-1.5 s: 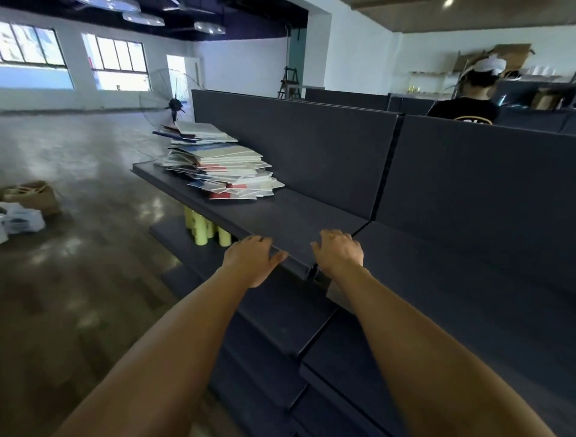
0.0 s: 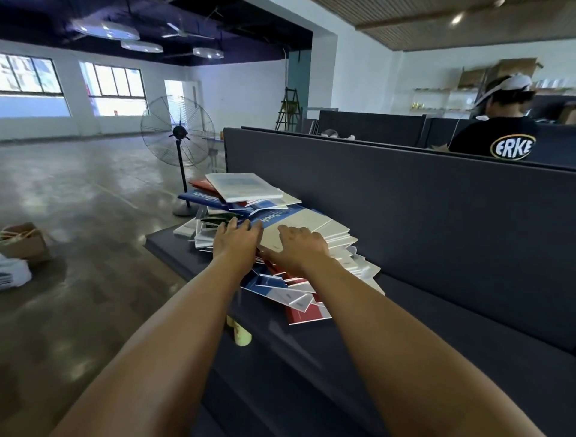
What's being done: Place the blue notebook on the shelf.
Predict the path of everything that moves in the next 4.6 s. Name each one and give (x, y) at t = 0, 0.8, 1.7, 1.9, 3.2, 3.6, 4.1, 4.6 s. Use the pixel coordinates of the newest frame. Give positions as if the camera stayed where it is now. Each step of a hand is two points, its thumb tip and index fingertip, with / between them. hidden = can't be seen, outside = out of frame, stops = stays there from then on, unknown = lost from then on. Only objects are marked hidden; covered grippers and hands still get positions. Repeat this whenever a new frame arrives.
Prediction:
bunch of blue and cream notebooks: (292, 223) (312, 228) (329, 243) (326, 243) hidden hidden hidden hidden
left hand: (246, 249)/(258, 217) (304, 246)/(298, 242) (302, 253)/(310, 229) (300, 259)/(307, 249) outside unknown
right hand: (260, 247)/(282, 228) (314, 248)/(321, 244) (382, 268)/(364, 237) (377, 267)/(360, 238) unknown

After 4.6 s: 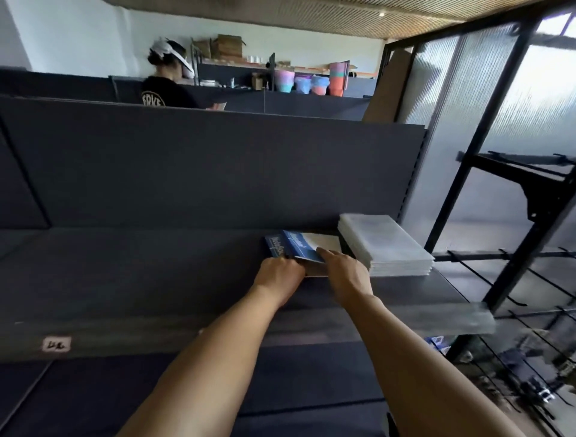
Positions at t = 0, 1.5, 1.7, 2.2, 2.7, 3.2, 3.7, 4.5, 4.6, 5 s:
bunch of blue and cream notebooks: (306, 249) (315, 228) (310, 212) (314, 224) (312, 247) (317, 248) (311, 247) stops
left hand: (290, 266)/(295, 263) (289, 249)/(285, 235) (287, 243)/(282, 224) (286, 257)/(286, 235) (305, 266)/(299, 248) (312, 277)/(306, 251) (287, 263)/(275, 250) outside outside outside
right hand: (329, 267)/(317, 245) (336, 242)/(358, 227) (333, 231)/(335, 221) (332, 255)/(330, 249) (343, 258)/(349, 248) (344, 260)/(340, 253) (311, 257)/(313, 252) (9, 304)/(37, 288) outside outside

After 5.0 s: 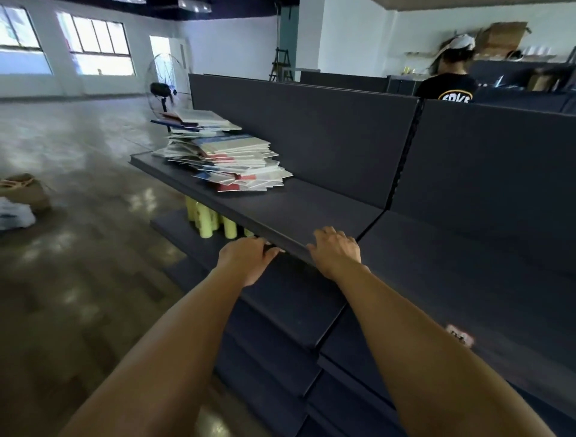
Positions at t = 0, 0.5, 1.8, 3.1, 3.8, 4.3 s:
blue and cream notebook: (230, 143) (230, 143) (237, 138) (279, 155) (392, 213) outside
left hand: (275, 244)/(266, 243) (238, 184)/(234, 180) (212, 142)/(214, 142) (259, 157)/(271, 150) (362, 205)/(387, 194) (565, 325)/outside
right hand: (308, 241)/(316, 232) (274, 189)/(281, 184) (217, 145)/(226, 144) (285, 166)/(281, 148) (393, 232)/(394, 203) outside

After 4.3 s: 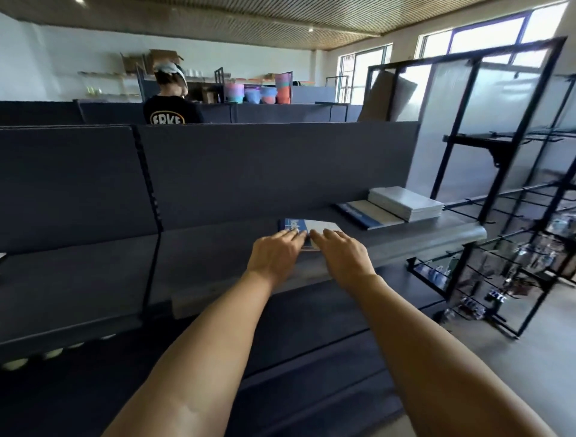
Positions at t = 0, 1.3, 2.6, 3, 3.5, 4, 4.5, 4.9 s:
blue and cream notebook: (310, 231) (380, 204) (372, 210) (371, 209) (366, 210) (369, 209) (373, 212) (373, 212)
left hand: (292, 240)/(308, 220) (372, 218)/(365, 198) (361, 215)/(344, 211) (370, 222)/(352, 207) (373, 227)/(361, 207) (374, 226)/(359, 214) (337, 229)/(319, 231) (273, 253)/(250, 258)
right hand: (327, 246)/(314, 223) (395, 213)/(384, 198) (378, 227)/(372, 213) (378, 232)/(367, 214) (383, 232)/(374, 208) (381, 226)/(376, 213) (350, 229)/(347, 225) (297, 247)/(291, 242)

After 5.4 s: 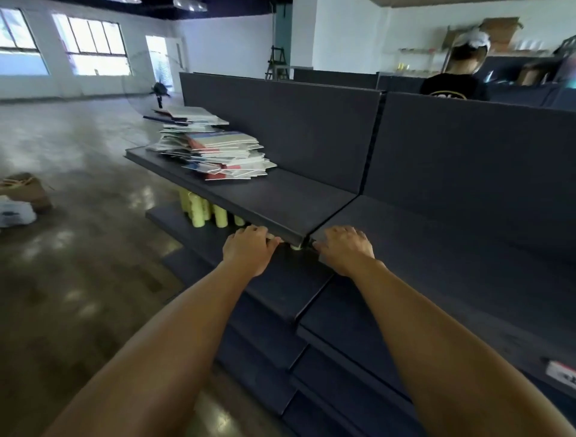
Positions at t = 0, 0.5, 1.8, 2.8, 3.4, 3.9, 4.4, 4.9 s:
blue and cream notebook: (223, 139) (223, 139) (224, 134) (244, 140) (273, 158) (335, 193) (484, 272) outside
left hand: (275, 235)/(263, 231) (228, 199)/(220, 200) (200, 136)/(201, 133) (232, 139)/(236, 140) (254, 159)/(262, 155) (307, 193)/(323, 180) (436, 268)/(468, 247) outside
right hand: (316, 240)/(327, 236) (269, 194)/(278, 187) (199, 140)/(215, 137) (248, 146)/(243, 139) (273, 166)/(268, 151) (325, 201)/(326, 184) (468, 286)/(470, 258) outside

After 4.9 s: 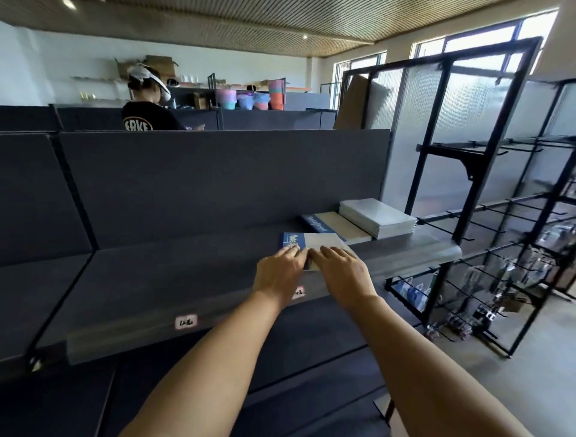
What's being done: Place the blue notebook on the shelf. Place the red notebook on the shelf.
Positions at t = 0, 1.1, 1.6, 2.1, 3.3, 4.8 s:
blue and cream notebook: (315, 248) (337, 218) (342, 221) (340, 221) (343, 222) hidden
left hand: (295, 263)/(305, 236) (327, 234)/(332, 222) (351, 245)/(337, 226) (344, 243)/(333, 227) (322, 239)/(301, 229) outside
right hand: (321, 269)/(313, 253) (351, 234)/(338, 227) (349, 244)/(338, 230) (340, 246)/(341, 226) (330, 238)/(327, 224) outside

